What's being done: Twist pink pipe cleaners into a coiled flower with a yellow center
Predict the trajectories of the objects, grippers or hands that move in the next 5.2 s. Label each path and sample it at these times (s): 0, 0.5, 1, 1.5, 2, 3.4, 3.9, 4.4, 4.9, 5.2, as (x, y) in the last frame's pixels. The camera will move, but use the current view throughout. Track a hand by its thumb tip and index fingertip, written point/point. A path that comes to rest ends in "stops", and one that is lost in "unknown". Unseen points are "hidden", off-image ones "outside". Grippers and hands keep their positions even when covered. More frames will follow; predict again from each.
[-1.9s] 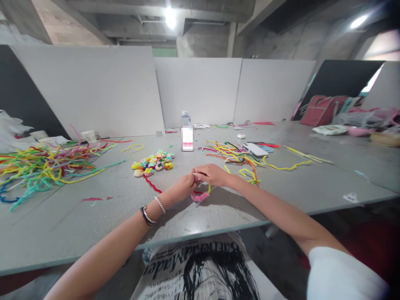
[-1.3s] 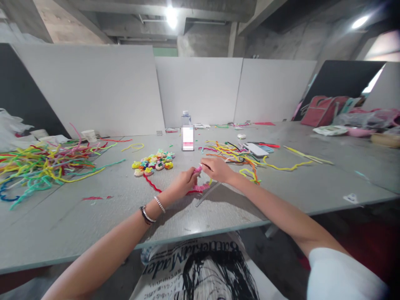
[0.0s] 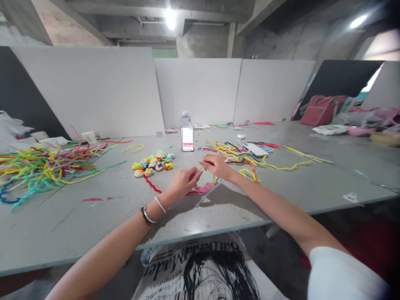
pink pipe cleaner coil with yellow stem: (204, 188) (198, 169) (188, 163) (190, 161) (190, 159) (198, 169) (201, 176) (199, 176) (198, 175) (197, 173)
left hand: (201, 173)/(197, 181) (203, 171)/(200, 168) (204, 172)/(204, 178) (193, 165)/(195, 167) (189, 162)/(191, 169) (193, 167)/(193, 177) (193, 169)/(192, 177) (193, 170)/(190, 175) (191, 166)/(189, 176) (189, 163)/(188, 173)
right hand: (200, 164)/(207, 170) (203, 160)/(206, 166) (204, 159)/(205, 163) (198, 167)/(200, 168) (200, 168)/(202, 170) (203, 166)/(202, 161) (195, 169)/(195, 170) (195, 170)/(193, 169) (195, 169)/(195, 171) (199, 164)/(199, 167)

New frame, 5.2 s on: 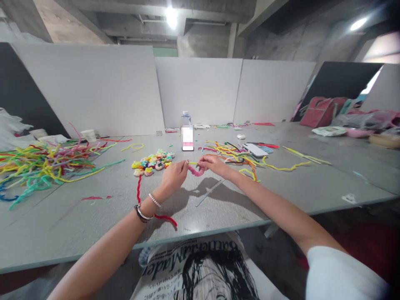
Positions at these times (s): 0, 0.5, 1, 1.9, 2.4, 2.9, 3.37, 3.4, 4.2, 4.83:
pink pipe cleaner coil with yellow stem: (196, 172) (202, 180) (203, 180) (204, 176) (204, 173) (200, 168) (193, 174) (193, 174) (191, 176) (193, 178)
left hand: (188, 162)/(188, 173) (198, 171)/(196, 180) (197, 171)/(193, 183) (196, 171)/(189, 181) (193, 167)/(185, 178) (192, 164)/(188, 172) (189, 159)/(189, 167) (190, 159)/(190, 167) (191, 164)/(193, 170) (192, 163)/(196, 168)
right hand: (198, 164)/(198, 167) (195, 180)/(195, 180) (196, 178)/(198, 181) (199, 179)/(199, 179) (201, 179)/(204, 180) (195, 167)/(196, 169) (190, 172)/(191, 179) (191, 171)/(191, 178) (192, 171)/(189, 169) (192, 171)/(191, 172)

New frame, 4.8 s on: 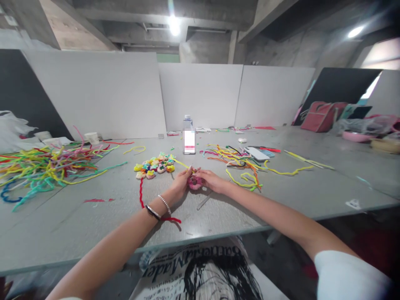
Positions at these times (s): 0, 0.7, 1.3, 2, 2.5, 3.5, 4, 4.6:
pink pipe cleaner coil with yellow stem: (196, 181) (185, 159) (182, 161) (186, 162) (187, 163) (189, 162) stops
left hand: (194, 167)/(198, 171) (179, 145)/(187, 145) (176, 145)/(182, 149) (183, 147)/(188, 152) (185, 147)/(190, 152) unknown
right hand: (194, 174)/(193, 176) (184, 155)/(182, 159) (187, 156)/(183, 158) (184, 158)/(187, 157) (185, 157)/(184, 162) (185, 160)/(187, 161) (188, 153)/(188, 159) unknown

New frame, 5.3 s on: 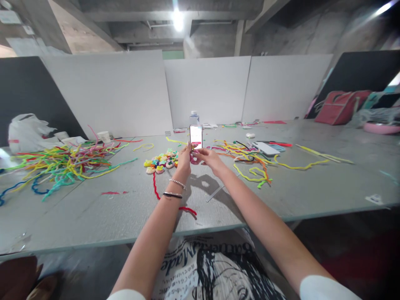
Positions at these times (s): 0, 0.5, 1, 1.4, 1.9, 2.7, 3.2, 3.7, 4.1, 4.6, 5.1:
pink pipe cleaner coil with yellow stem: (195, 156) (197, 156) (197, 157) (199, 158) (200, 160) (200, 161) (199, 161) (201, 158) (202, 157) stops
left hand: (191, 140)/(195, 147) (193, 141)/(198, 148) (194, 142)/(198, 148) (197, 143)/(202, 147) (199, 145)/(204, 147) (198, 144)/(204, 147) (199, 143)/(204, 148) (197, 144)/(201, 148) (198, 143)/(201, 147) stops

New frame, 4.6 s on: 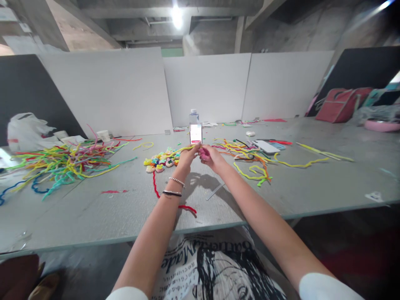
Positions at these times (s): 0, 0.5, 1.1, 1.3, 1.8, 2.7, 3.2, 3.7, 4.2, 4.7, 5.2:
pink pipe cleaner coil with yellow stem: (203, 154) (201, 153) (196, 150) (196, 152) (191, 148) (193, 150) (193, 151) (196, 151) (199, 152) stops
left hand: (201, 143)/(202, 146) (201, 143)/(203, 147) (194, 140)/(197, 143) (193, 140)/(197, 142) (189, 140)/(192, 142) (193, 141)/(196, 144) (196, 143)/(198, 144) (195, 141)/(197, 143) (198, 143)/(200, 143) stops
right hand: (200, 145)/(203, 151) (199, 146)/(201, 153) (194, 150)/(195, 150) (194, 150)/(195, 152) (191, 152)/(193, 154) (189, 153)/(188, 154) (189, 154)/(189, 155) (197, 144)/(198, 147) (198, 146)/(199, 150) unknown

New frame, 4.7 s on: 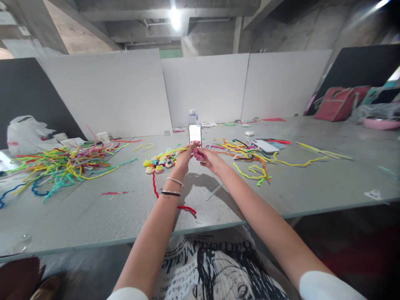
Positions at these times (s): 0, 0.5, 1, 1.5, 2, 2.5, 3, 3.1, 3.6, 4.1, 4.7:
left hand: (195, 141)/(200, 144) (196, 141)/(199, 144) (200, 143)/(203, 149) (197, 142)/(198, 149) (194, 141)/(196, 147) (190, 139)/(192, 146) (191, 139)/(194, 146) (193, 140)/(196, 146) (196, 142)/(199, 146) (199, 144)/(201, 148) (198, 143)/(198, 151)

